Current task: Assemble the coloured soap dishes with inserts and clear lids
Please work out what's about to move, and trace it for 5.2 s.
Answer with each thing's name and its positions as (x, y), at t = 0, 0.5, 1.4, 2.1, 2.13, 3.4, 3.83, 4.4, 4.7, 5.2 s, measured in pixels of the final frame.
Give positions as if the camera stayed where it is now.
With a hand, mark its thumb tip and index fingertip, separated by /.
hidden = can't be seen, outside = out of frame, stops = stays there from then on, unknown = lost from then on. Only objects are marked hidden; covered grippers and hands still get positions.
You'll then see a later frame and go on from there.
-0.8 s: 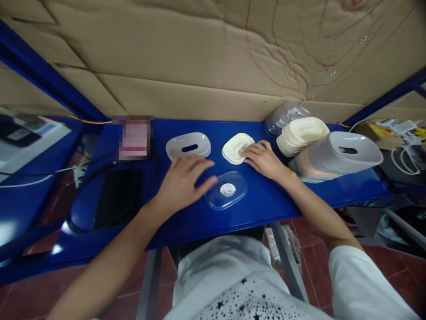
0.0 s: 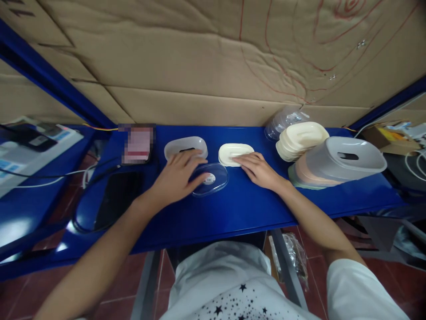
grey slotted soap dish: (186, 148) (212, 144) (232, 150) (227, 148) (227, 147) (200, 147) (214, 164) (215, 168) (215, 168) (175, 133)
cream oval insert: (236, 155) (227, 162) (227, 162) (227, 162) (227, 162) (202, 148) (216, 164) hidden hidden hidden
clear lid with sticker: (210, 180) (210, 180) (210, 180) (210, 180) (210, 180) (226, 162) (227, 161) (217, 164) (217, 165) (175, 127)
left hand: (205, 175)/(204, 163) (214, 156)/(216, 147) (214, 164)/(218, 142) (212, 161)/(215, 141) (213, 161)/(215, 141) (195, 162)/(194, 153) (211, 180)/(207, 149) (214, 184)/(213, 147) (213, 183)/(213, 149) (146, 138)/(132, 124)
right hand: (242, 166)/(231, 161) (238, 165)/(232, 146) (237, 166)/(236, 161) (237, 165)/(232, 159) (237, 164)/(232, 158) (238, 179)/(240, 163) (240, 173)/(240, 154) (231, 182)/(221, 162) (230, 183)/(220, 163) (229, 180)/(220, 159)

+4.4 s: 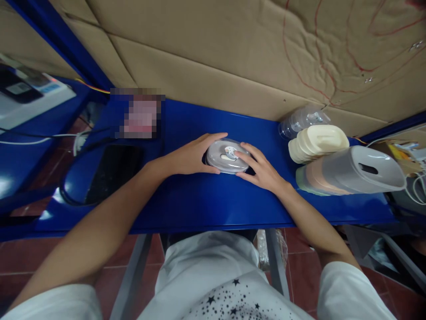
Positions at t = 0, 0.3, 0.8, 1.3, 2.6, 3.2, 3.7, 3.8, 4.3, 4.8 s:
grey slotted soap dish: (226, 157) (226, 158) (187, 111) stops
clear lid with sticker: (229, 154) (228, 154) (187, 105) stops
grey slotted soap dish: (376, 168) (376, 168) (376, 168) (376, 168) (376, 168) (375, 167) (372, 164) (368, 164) (377, 164) (371, 163)
nested grey soap dishes: (348, 171) (348, 171) (348, 171) (348, 171) (348, 171) (348, 171) (355, 165) (350, 165) (350, 166) (345, 164)
left hand: (222, 174)/(225, 135) (221, 174)/(225, 137) (154, 110)/(137, 90) (199, 142)/(191, 111) (199, 133)/(197, 122) (206, 136)/(205, 134) (208, 140)/(207, 137) (210, 142)/(209, 139) (342, 186)/(357, 145) (346, 181)/(348, 144)
right hand: (239, 175)/(233, 152) (238, 176)/(232, 153) (237, 173)/(233, 149) (239, 174)/(234, 149) (242, 172)/(239, 147) (360, 184)/(360, 169) (387, 176)/(384, 165) (378, 176)/(379, 164) (369, 175)/(367, 167) (371, 167)/(363, 170)

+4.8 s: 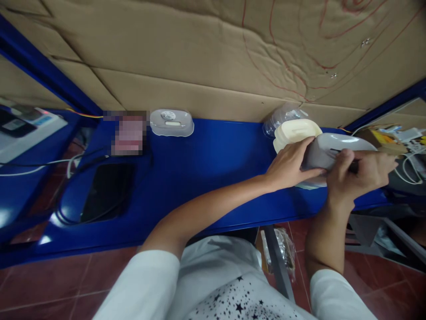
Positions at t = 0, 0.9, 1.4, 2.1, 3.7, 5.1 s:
grey slotted soap dish: (343, 150) (345, 150) (353, 146) (388, 128) (333, 193) (187, 192)
grey slotted soap dish: hidden hidden (339, 148) (350, 148) (278, 183) (272, 179)
nested grey soap dishes: (319, 155) (320, 156) (327, 151) (333, 151) (273, 189) (268, 187)
left hand: (325, 170)/(320, 136) (333, 178)/(322, 135) (340, 175)/(339, 125) (343, 169)/(340, 125) (273, 207)/(269, 169) (187, 207)/(176, 178)
right hand: (341, 154)/(339, 158) (357, 154)/(347, 161) (327, 163)/(340, 121) (378, 138)/(374, 106) (293, 214)/(324, 214) (294, 139)/(292, 135)

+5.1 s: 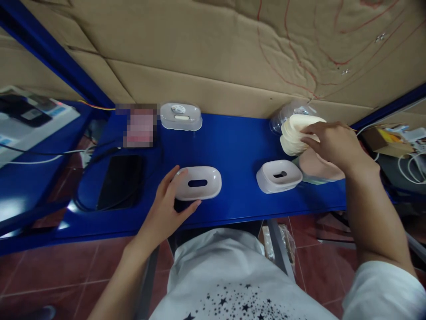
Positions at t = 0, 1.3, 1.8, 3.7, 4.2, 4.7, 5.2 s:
grey slotted soap dish: (198, 183) (204, 199) (160, 179) (215, 179) (221, 185) stops
cream oval insert: (306, 125) (206, 184) (217, 176) (214, 179) (220, 184) hidden hidden
clear lid with sticker: hidden hidden (296, 110) hidden (222, 178) (221, 184) (222, 181)
left hand: (197, 198)/(188, 169) (206, 202)/(198, 171) (162, 196)/(152, 179) (207, 196)/(207, 180) (213, 204)/(209, 175) (213, 205)/(210, 177) (214, 204)/(213, 177)
right hand: (302, 135)/(300, 131) (224, 201)/(212, 193) (234, 194)/(224, 185) unknown

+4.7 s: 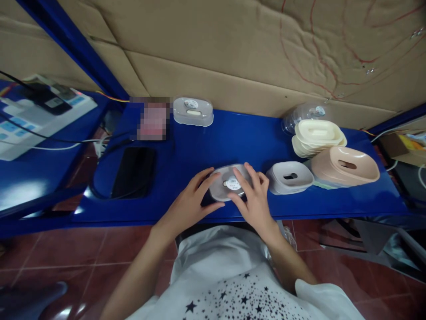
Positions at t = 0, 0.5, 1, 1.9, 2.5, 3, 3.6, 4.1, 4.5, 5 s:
grey slotted soap dish: (228, 185) (229, 183) (225, 181) (222, 181) (226, 185) (228, 186) (229, 186) (228, 174) (231, 127) (229, 121)
clear lid with sticker: (230, 182) (232, 179) (228, 178) (225, 178) (228, 183) (230, 184) (230, 183) (229, 171) (232, 123) (231, 117)
left hand: (221, 202)/(220, 174) (222, 201)/(224, 174) (220, 200)/(220, 172) (217, 197)/(212, 168) (218, 202)/(219, 172) (221, 203)/(219, 171) (223, 204)/(220, 173) (217, 185)/(227, 172) (223, 135)/(232, 120) (225, 155)/(229, 144)
right hand: (229, 193)/(232, 171) (242, 188)/(244, 165) (233, 196)/(238, 168) (234, 196)/(230, 177) (237, 203)/(239, 175) (236, 204)/(240, 177) (236, 203)/(238, 177) (240, 194)/(250, 165) (253, 210)/(261, 184) (326, 175)/(319, 163)

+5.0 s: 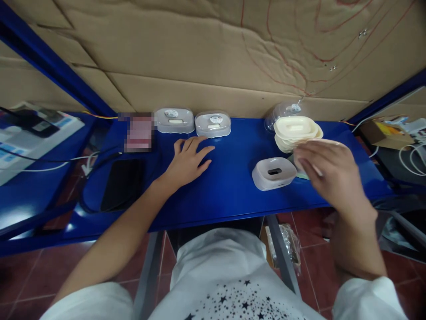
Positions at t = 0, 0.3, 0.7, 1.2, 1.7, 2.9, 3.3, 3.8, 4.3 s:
grey slotted soap dish: (276, 171) (276, 171) (273, 170) (229, 159) (214, 158) (200, 174) (178, 147) (204, 161) (202, 163)
cream oval insert: (297, 127) (297, 127) (297, 127) (297, 127) (296, 129) (210, 158) (220, 149) (205, 175) (199, 164)
left hand: (210, 158)/(214, 148) (211, 159)/(214, 153) (225, 175)/(232, 171) (222, 178)/(226, 166) (203, 172)/(206, 168) (201, 178)/(207, 147) (174, 161)/(172, 138) (199, 174)/(201, 154) (196, 183)/(202, 150)
right hand: (301, 166)/(293, 155) (303, 161)/(301, 156) (276, 184)/(268, 173) (229, 177)/(222, 169) (283, 136)/(284, 131) (207, 175)/(187, 174) (221, 157)/(207, 151) (219, 165)/(214, 146) (211, 176)/(200, 169)

